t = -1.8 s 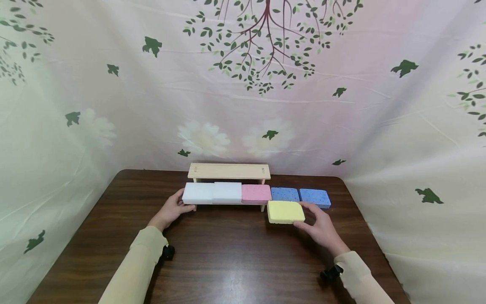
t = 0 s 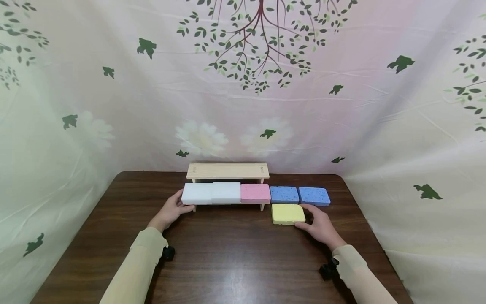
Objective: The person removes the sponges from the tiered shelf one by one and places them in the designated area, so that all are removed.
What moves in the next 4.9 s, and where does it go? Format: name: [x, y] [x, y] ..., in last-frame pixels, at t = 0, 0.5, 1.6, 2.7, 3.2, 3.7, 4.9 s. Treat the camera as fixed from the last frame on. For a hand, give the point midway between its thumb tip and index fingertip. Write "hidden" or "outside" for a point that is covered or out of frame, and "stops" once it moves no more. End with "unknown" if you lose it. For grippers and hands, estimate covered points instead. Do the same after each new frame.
right hand: [302, 216] [302, 215] [303, 215] [278, 199] [267, 194] stops

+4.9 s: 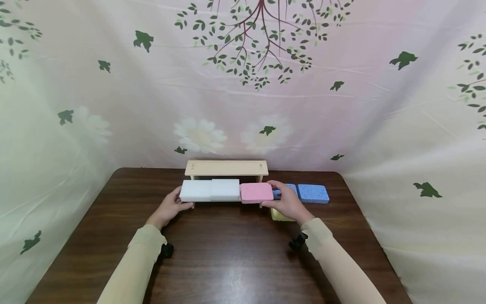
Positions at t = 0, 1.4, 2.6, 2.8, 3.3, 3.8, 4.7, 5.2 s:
pink sponge: [257, 193] [271, 200] [301, 205] [306, 205] [312, 207] [318, 208] [321, 211] [320, 212]
right hand: [267, 194] [282, 201] [314, 207] [319, 207] [326, 209] [332, 210] [335, 214] [333, 214]

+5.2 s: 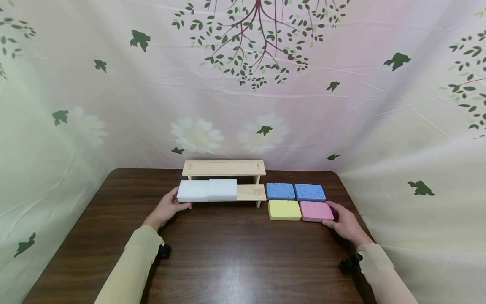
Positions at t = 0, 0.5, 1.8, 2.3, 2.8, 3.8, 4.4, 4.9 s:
right hand: [330, 213] [329, 213] [329, 213] [327, 201] [294, 193] [249, 194] [242, 191] [239, 190]

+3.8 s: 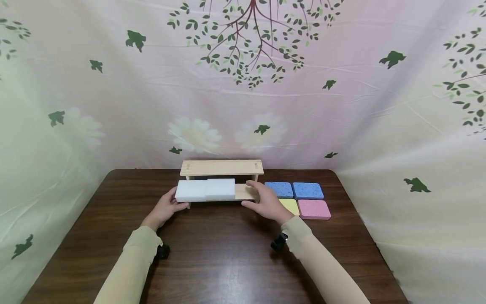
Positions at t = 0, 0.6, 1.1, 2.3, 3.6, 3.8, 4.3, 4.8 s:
white sponge: [220, 188] [220, 188] [220, 188] [221, 189] [224, 190] [225, 190] [227, 191] [233, 191]
right hand: [247, 193] [240, 190] [237, 190] [234, 190] [238, 190] [238, 190] [240, 191] [246, 192]

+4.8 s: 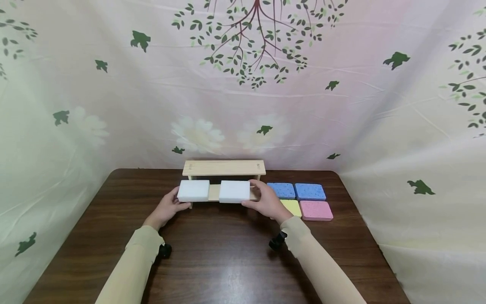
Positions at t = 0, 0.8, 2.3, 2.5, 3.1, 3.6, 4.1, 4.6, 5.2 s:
white sponge: [235, 192] [243, 194] [261, 201] [263, 203] [272, 207] [280, 213] [288, 221] [292, 225] [292, 232]
right hand: [248, 192] [257, 194] [275, 203] [277, 205] [286, 210] [295, 216] [303, 223] [305, 227] [305, 234]

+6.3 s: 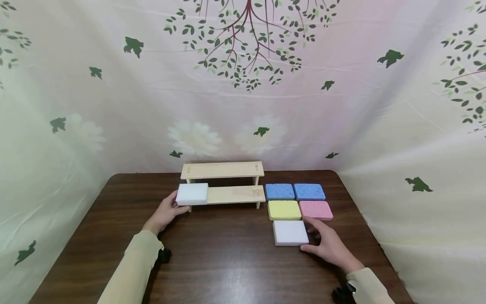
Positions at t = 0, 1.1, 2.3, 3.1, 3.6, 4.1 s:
right hand: [306, 233] [269, 208] [229, 202] [212, 197] [208, 196] [205, 195]

